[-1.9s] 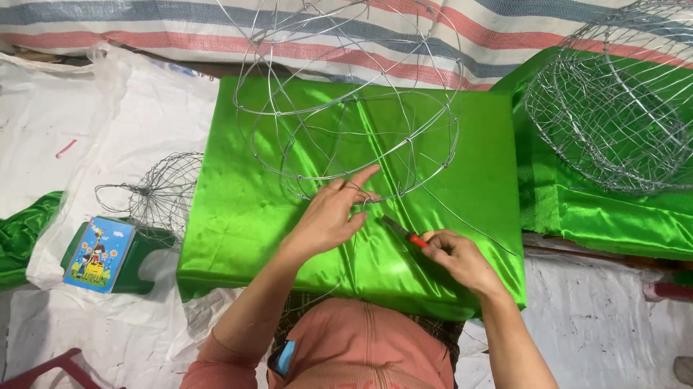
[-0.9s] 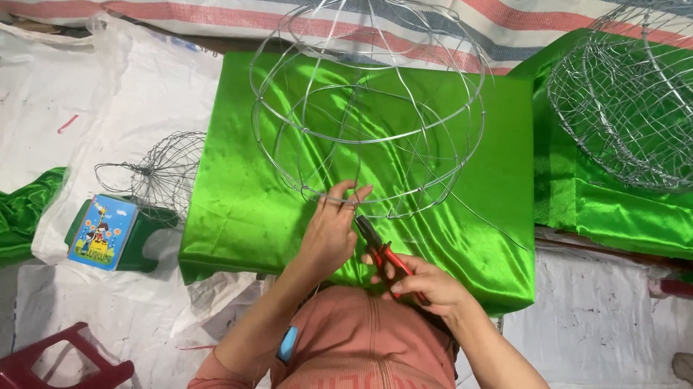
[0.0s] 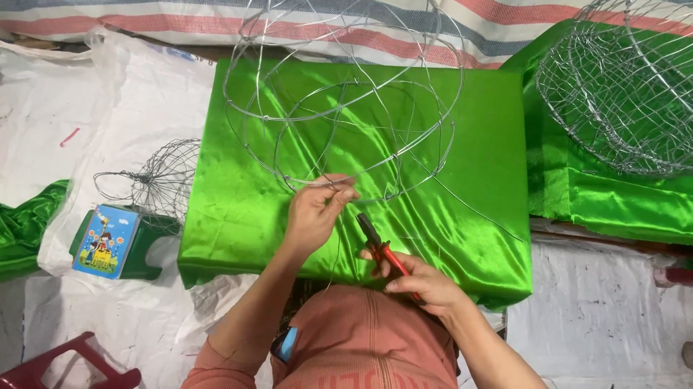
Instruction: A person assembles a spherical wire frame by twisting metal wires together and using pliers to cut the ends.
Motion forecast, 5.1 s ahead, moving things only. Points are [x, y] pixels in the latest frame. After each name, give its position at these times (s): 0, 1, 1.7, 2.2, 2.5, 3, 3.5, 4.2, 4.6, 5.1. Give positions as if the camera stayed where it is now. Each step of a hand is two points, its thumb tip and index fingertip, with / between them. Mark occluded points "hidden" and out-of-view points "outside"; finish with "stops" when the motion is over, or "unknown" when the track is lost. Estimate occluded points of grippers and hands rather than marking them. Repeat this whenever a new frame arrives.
spherical wire frame: [344, 92] [342, 98] [340, 82] [338, 44] [343, 44] [348, 49] [343, 46] [335, 42] [312, 43] [333, 50]
red and black pliers: [382, 252] [371, 249] [402, 216] stops
long metal wire strand: [334, 265] [330, 265] [340, 259] [350, 238] [344, 234] [544, 197] [545, 226] [419, 200] [393, 184] [394, 207]
left hand: [349, 190]/[357, 196] [340, 192]/[349, 199] [350, 172]/[353, 192] [356, 115]/[369, 129] [380, 124]/[387, 140] [388, 140]/[395, 153] [377, 122]/[381, 137] [390, 119]/[382, 91] [352, 75]/[355, 93] [372, 97]/[383, 105]
right hand: [380, 289]/[376, 271] [382, 279]/[375, 267] [366, 258]/[365, 227] [328, 284]/[335, 278] [364, 284]/[344, 276] [531, 213]/[516, 213] [529, 240]/[522, 242] [543, 251]/[483, 266] [396, 245]/[394, 240] [396, 263]/[399, 242]

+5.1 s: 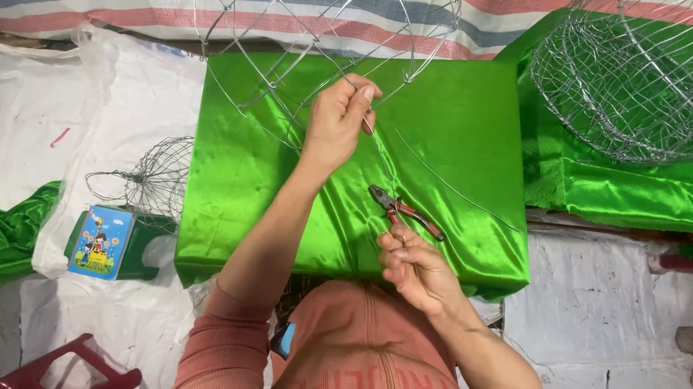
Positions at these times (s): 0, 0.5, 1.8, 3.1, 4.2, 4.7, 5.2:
spherical wire frame: [328, 41] [301, 39] [321, 85] [354, 91] [345, 78] stops
red and black pliers: [401, 213] [401, 213] [378, 239] [367, 237] [324, 168] [319, 168] [318, 167]
long metal wire strand: [392, 200] [419, 235] hidden hidden [372, 80] [367, 56] [375, 65]
left hand: [368, 89]/[379, 97] [335, 72]/[347, 82] [298, 158]/[307, 121] [306, 167]/[307, 165] [278, 163]/[289, 165] [272, 166]/[275, 160] [279, 178]/[282, 171]
right hand: [395, 256]/[398, 235] [418, 248]/[402, 231] [383, 282]/[381, 254] [367, 283]/[350, 248] [331, 190]/[306, 171] [325, 192]/[303, 174] [311, 175]/[306, 168]

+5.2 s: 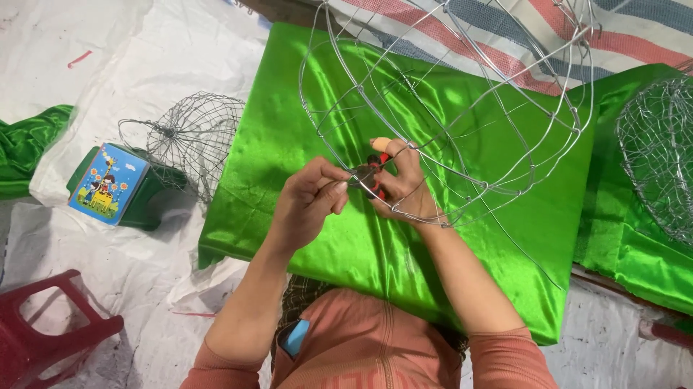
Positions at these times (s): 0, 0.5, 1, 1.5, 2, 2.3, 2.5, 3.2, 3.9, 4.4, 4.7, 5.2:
spherical wire frame: [446, 99] [443, 104] [443, 102] [422, 89] [415, 106] [446, 115] [457, 118] [457, 129] [441, 128] [453, 130] [449, 129] [431, 132]
red and black pliers: [374, 173] [372, 180] [373, 183] [394, 249] [426, 292] [434, 287] [438, 285] [431, 285] [436, 294] [440, 291] [443, 289] [447, 294]
long metal wire strand: [493, 92] [500, 101] [469, 104] hidden hidden hidden hidden hidden hidden hidden hidden hidden
left hand: [345, 184]/[351, 178] [336, 186]/[340, 187] [343, 184]/[346, 184] [351, 183]/[355, 177] [390, 221]/[381, 193] [413, 228]/[422, 220] [419, 234]/[428, 223] [425, 235]/[441, 230] [423, 224]/[439, 228] [427, 223]/[446, 232] [428, 228]/[439, 231] [427, 232]/[435, 234]
right hand: [367, 182]/[364, 173] [358, 195]/[369, 185] [364, 190]/[371, 189] [382, 296]/[367, 248] [430, 343]/[409, 311] [449, 330]/[433, 302] [455, 327]/[438, 298] [431, 320]/[423, 277] [437, 339]/[422, 299] [441, 343]/[426, 296] [452, 340]/[434, 295] [461, 326]/[449, 305]

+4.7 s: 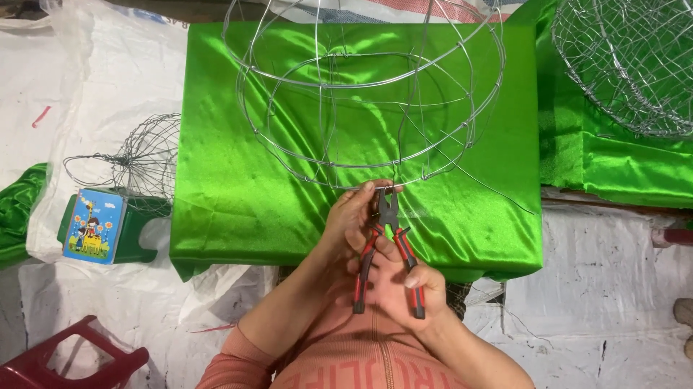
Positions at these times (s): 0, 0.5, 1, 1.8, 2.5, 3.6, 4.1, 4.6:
spherical wire frame: [365, 81] [352, 90] [351, 92] [366, 96] [373, 98] [374, 98] [382, 98] [385, 97]
red and black pliers: [388, 238] [393, 241] [390, 242] [440, 258] [440, 212] [425, 204] [425, 210] [473, 220]
long metal wire strand: hidden hidden [362, 100] [439, 106] [516, 112] [516, 122] [532, 152] [550, 134]
left hand: [373, 184]/[386, 185] [376, 190]/[386, 190] [377, 192]/[388, 193] [375, 199]/[387, 193] [379, 200]/[389, 188] [382, 203]/[392, 197] [381, 200]/[388, 199] [377, 199]/[383, 190]
right hand: [406, 284]/[380, 245] [413, 269]/[395, 252] [401, 269]/[392, 258] [441, 297]/[417, 263] [457, 228]/[446, 198] [435, 195]/[443, 179] [465, 222]/[418, 210] [495, 254]/[490, 227]

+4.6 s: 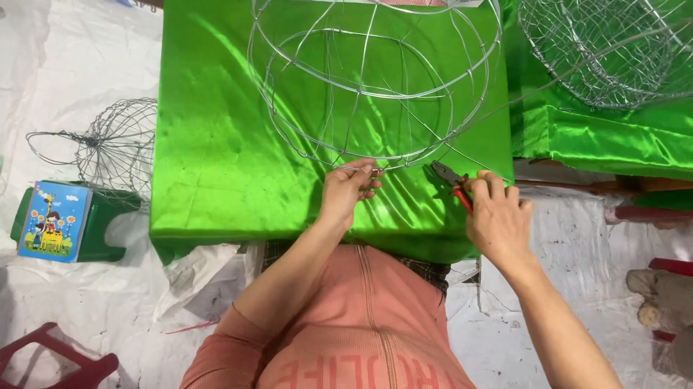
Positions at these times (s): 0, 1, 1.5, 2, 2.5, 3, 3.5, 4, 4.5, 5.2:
spherical wire frame: [374, 67] [370, 62] [369, 42] [368, 19] [365, 15] [365, 23] [366, 27] [356, 22] [355, 17] [358, 31]
red and black pliers: [457, 186] [457, 184] [457, 184] [457, 184] [457, 184] [457, 184] [457, 184] [446, 172] [463, 139] [405, 102]
long metal wire strand: [525, 97] [524, 87] hidden hidden hidden hidden hidden hidden hidden [257, 184]
left hand: [367, 168]/[372, 160] [363, 170]/[363, 168] [357, 163]/[354, 145] [365, 140]/[363, 150] [369, 128]/[364, 114] [372, 118]/[372, 122] [371, 113]/[380, 121] [361, 87]/[364, 100] [364, 78]/[358, 92] [369, 110]/[363, 116]
right hand: [477, 217]/[472, 192] [396, 163]/[395, 157] [379, 94]/[385, 101] [373, 89]/[379, 101] [361, 126]/[373, 126] [366, 133]/[378, 143] [458, 181]/[473, 169] [449, 202]/[456, 192] [440, 199]/[440, 183] [437, 128]/[437, 133]

